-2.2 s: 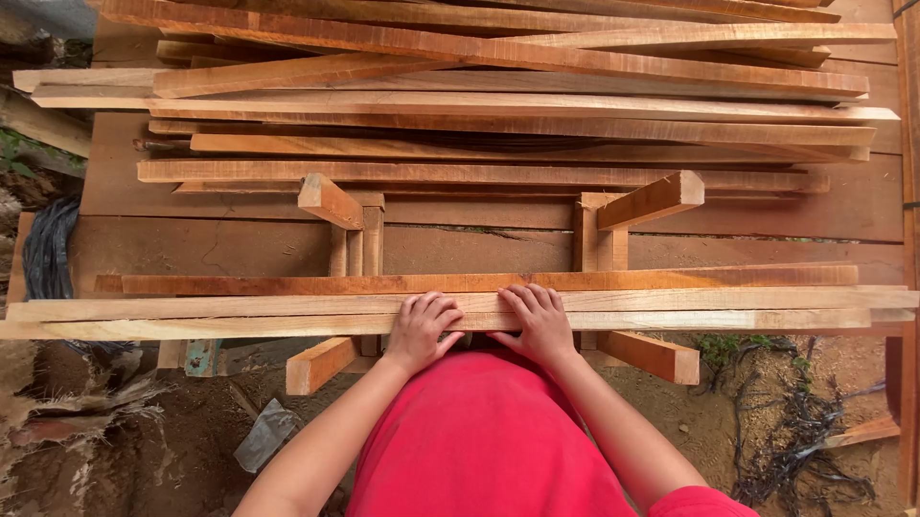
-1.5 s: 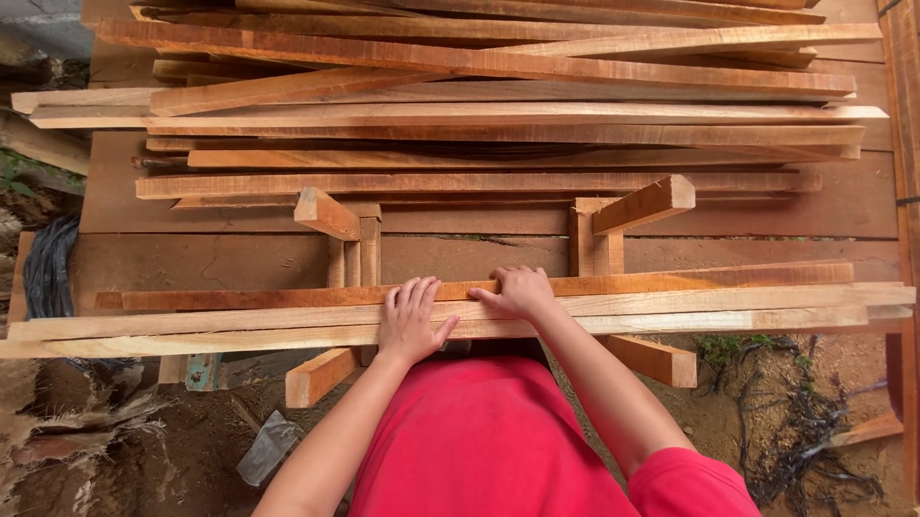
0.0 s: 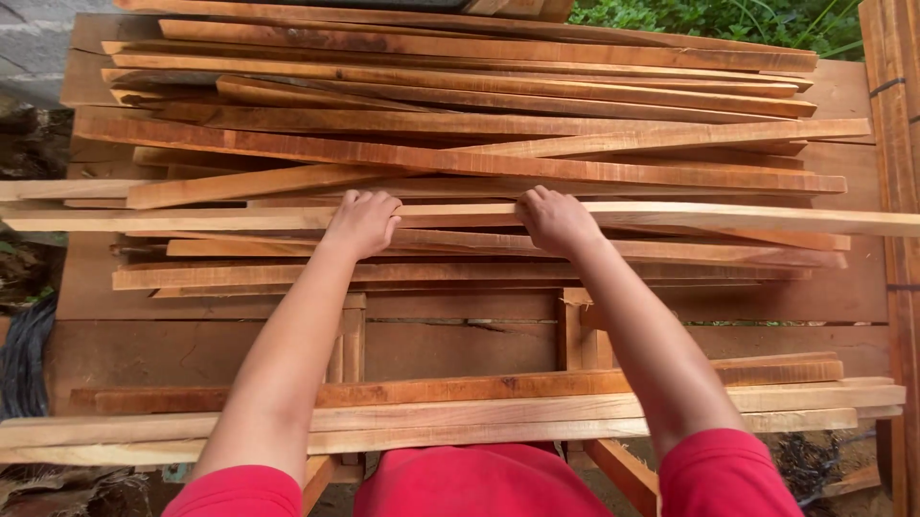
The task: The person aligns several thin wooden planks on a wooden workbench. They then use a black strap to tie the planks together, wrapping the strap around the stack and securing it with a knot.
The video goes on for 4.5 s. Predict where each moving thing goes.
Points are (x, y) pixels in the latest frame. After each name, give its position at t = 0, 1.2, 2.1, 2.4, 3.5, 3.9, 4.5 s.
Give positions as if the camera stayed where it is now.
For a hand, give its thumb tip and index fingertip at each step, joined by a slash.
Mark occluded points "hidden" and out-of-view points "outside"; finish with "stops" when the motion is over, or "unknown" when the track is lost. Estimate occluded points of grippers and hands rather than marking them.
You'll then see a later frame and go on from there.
long pale wooden plank: (467, 215) (451, 375) (467, 356) (468, 368) (456, 402) stops
left hand: (396, 218)/(394, 207) (428, 384)/(395, 365) (442, 360)/(420, 346) (428, 355)/(418, 361) (443, 418)/(422, 385) (444, 425)/(424, 380) (442, 427)/(424, 382)
right hand: (525, 216)/(528, 206) (514, 372)/(511, 348) (468, 351)/(484, 348) (469, 358)/(483, 362) (474, 415)/(487, 387) stops

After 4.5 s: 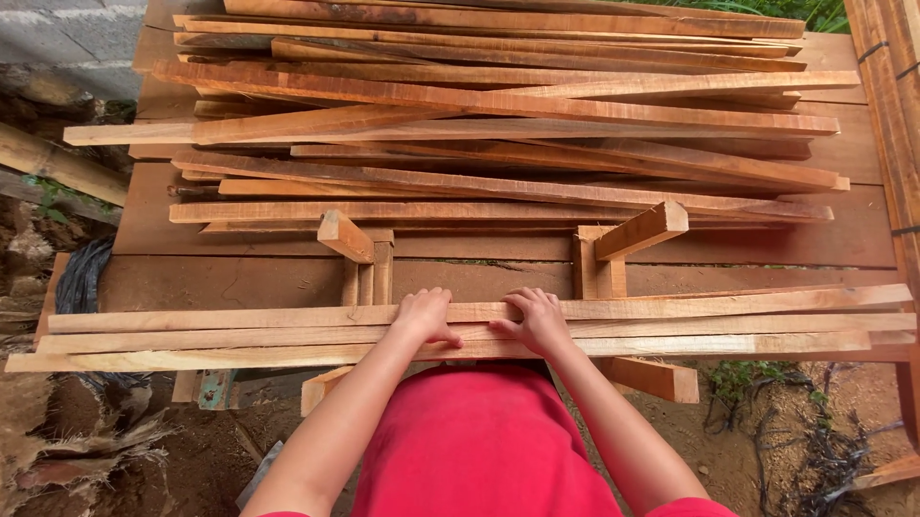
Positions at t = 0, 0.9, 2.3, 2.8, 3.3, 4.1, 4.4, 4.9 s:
left hand: (462, 344)/(445, 306) (457, 343)/(444, 305) (459, 347)/(443, 306) (460, 345)/(445, 305) (460, 344)/(446, 305) (460, 370)/(454, 295) (447, 369)/(453, 301) (446, 364)/(453, 301)
right hand: (495, 324)/(502, 303) (498, 324)/(503, 303) (491, 316)/(491, 300) (485, 313)/(493, 303) (467, 308)/(500, 315) (484, 355)/(498, 287) (502, 369)/(501, 298) (481, 330)/(502, 302)

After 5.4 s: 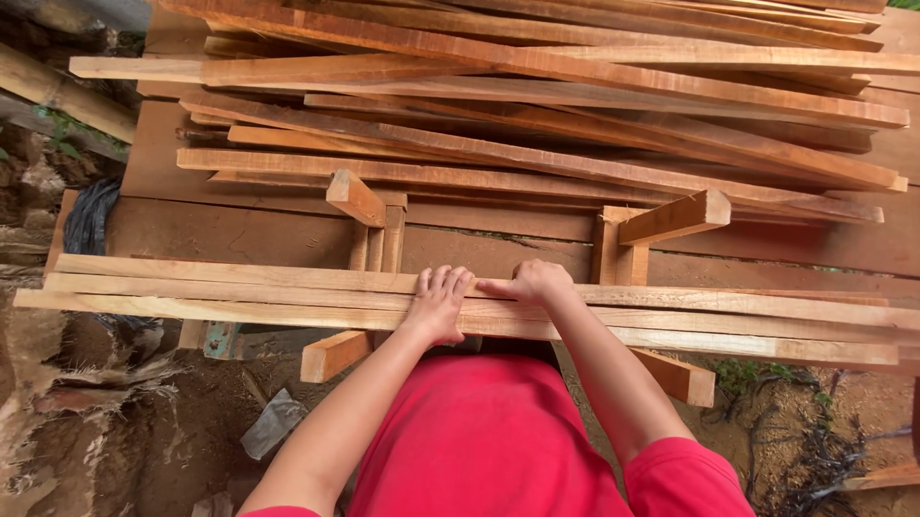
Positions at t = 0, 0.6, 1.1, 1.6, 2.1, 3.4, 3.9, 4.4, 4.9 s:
long pale wooden plank: (489, 287) (499, 286) (519, 285) (519, 281) (516, 281) (585, 288) (657, 281) (657, 275) (640, 275)
left hand: (455, 342)/(467, 276) (457, 336)/(470, 271) (580, 306)/(566, 272) (620, 303)/(599, 275) (621, 303)/(601, 275) (695, 254)/(655, 235) (822, 296)/(772, 276) (825, 293)/(771, 274) (815, 289)/(764, 275)
right hand: (480, 289)/(517, 293) (501, 258)/(515, 247) (672, 291)/(684, 267) (696, 301)/(705, 279) (695, 300)/(707, 278) (820, 303)/(822, 294) (844, 290)/(831, 282) (812, 283)/(808, 296) (816, 287)/(810, 296)

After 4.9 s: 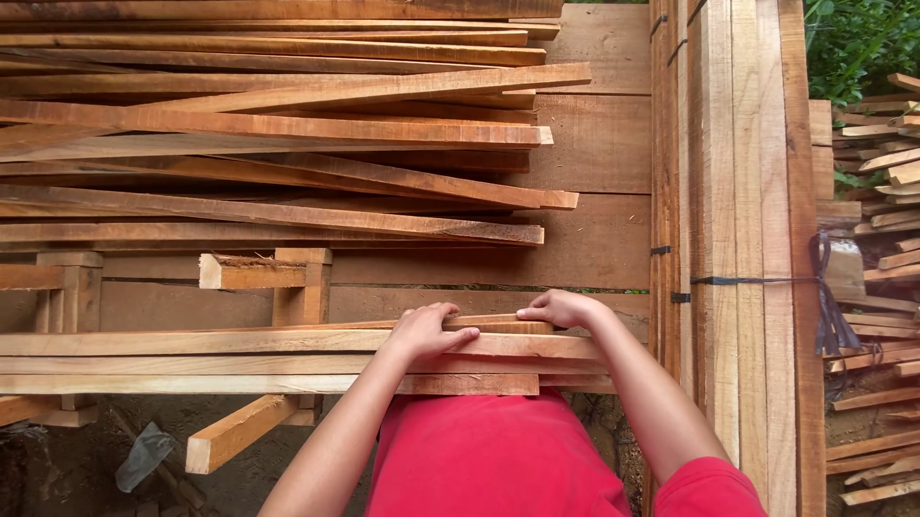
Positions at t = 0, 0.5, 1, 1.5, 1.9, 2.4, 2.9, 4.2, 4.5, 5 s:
long pale wooden plank: (230, 342) (247, 341) (245, 342) (230, 340) (237, 343) (245, 343) (238, 342) (249, 337) (254, 340) (257, 336)
long pale wooden plank: (230, 365) (230, 365) (230, 365) (230, 365) (230, 365) (230, 365) (230, 365) (238, 351) (242, 357) (246, 350)
reddish-brown wooden plank: (482, 323) (487, 322) (490, 324) (494, 324) (504, 323) (504, 323) (504, 323) (504, 323) hidden hidden
left hand: (473, 331)/(456, 312) (464, 359)/(453, 318) (461, 358)/(448, 317) (456, 351)/(457, 319) (455, 353)/(460, 328) (430, 347)/(433, 322) (418, 347)/(409, 324) (432, 346)/(411, 314) (427, 340)/(409, 316) (426, 337)/(407, 314)
right hand: (520, 318)/(530, 326) (526, 319)/(532, 326) (536, 330)/(541, 324) (550, 328)/(556, 322) (564, 311)/(569, 306) (573, 289)/(569, 295) (571, 273)/(548, 289) (605, 318)/(599, 334) (577, 314)/(579, 330) (548, 321)/(583, 327)

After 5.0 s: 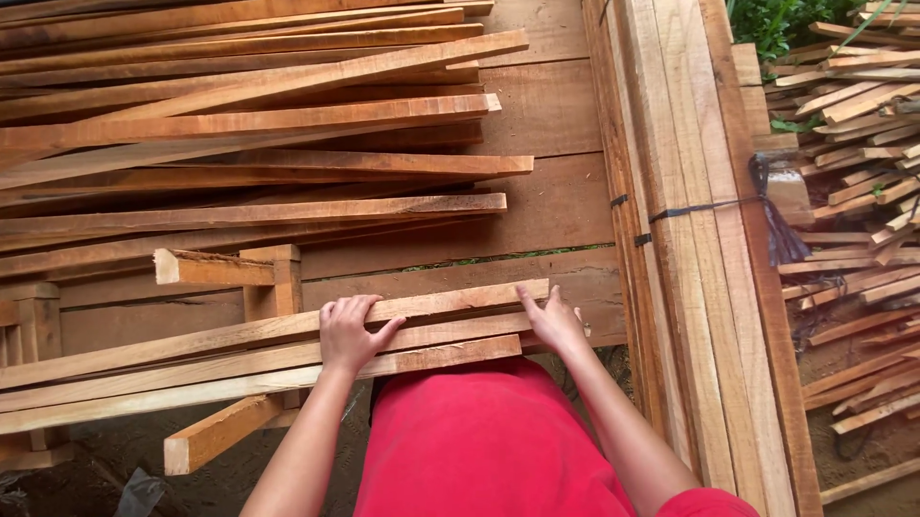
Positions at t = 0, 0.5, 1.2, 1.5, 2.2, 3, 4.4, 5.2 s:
left hand: (401, 319)/(380, 299) (402, 323)/(383, 304) (403, 320)/(383, 301) (401, 321)/(381, 302) (402, 322)/(383, 302) (405, 343)/(384, 299) (399, 328)/(384, 301) (399, 325)/(383, 300)
right hand: (516, 286)/(555, 291) (523, 327)/(553, 293) (538, 310)/(554, 297) (535, 315)/(549, 284) (532, 323)/(545, 306) (530, 255)/(532, 265) (523, 325)/(523, 306) (535, 256)/(515, 271)

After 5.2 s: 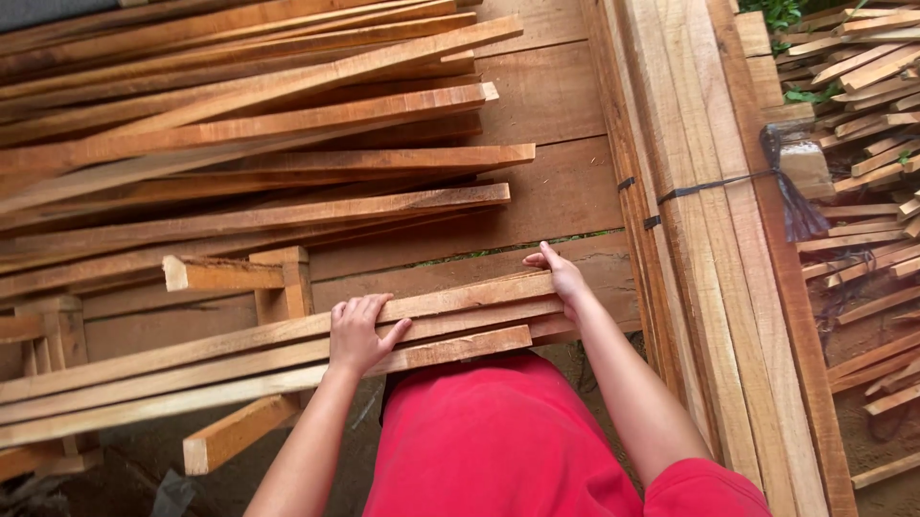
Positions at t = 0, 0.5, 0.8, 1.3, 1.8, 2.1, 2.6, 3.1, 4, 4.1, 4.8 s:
long pale wooden plank: (230, 342) (239, 339) (235, 345) (222, 344) (210, 353) (209, 349) (211, 344) (198, 345) (237, 336) (240, 336) (248, 338)
long pale wooden plank: (230, 369) (238, 366) (233, 372) (221, 372) (211, 382) (211, 377) (213, 373) (198, 373) (236, 364) (239, 363) (246, 364)
wooden plank with pointed end: hidden (547, 325) (553, 320) (531, 323) (543, 321) (555, 314) (555, 313) (553, 314) (593, 305) (595, 303) (543, 312)
left hand: (407, 321)/(391, 296) (409, 324)/(390, 295) (412, 338)/(391, 293) (414, 343)/(395, 286) (407, 327)/(386, 293) (405, 313)/(382, 292) (403, 310)/(381, 295) (398, 317)/(382, 301) (398, 314)/(379, 299) (400, 313)/(380, 298) (407, 324)/(386, 296)
right hand: (542, 244)/(523, 260) (570, 263)/(572, 263) (590, 307)/(588, 315) (592, 298)/(606, 291) (584, 308)/(566, 312) (537, 306)/(503, 310) (514, 329)/(500, 328) (505, 334)/(496, 324) (626, 320)/(618, 307) (658, 305)/(632, 296) (588, 304)/(586, 291)

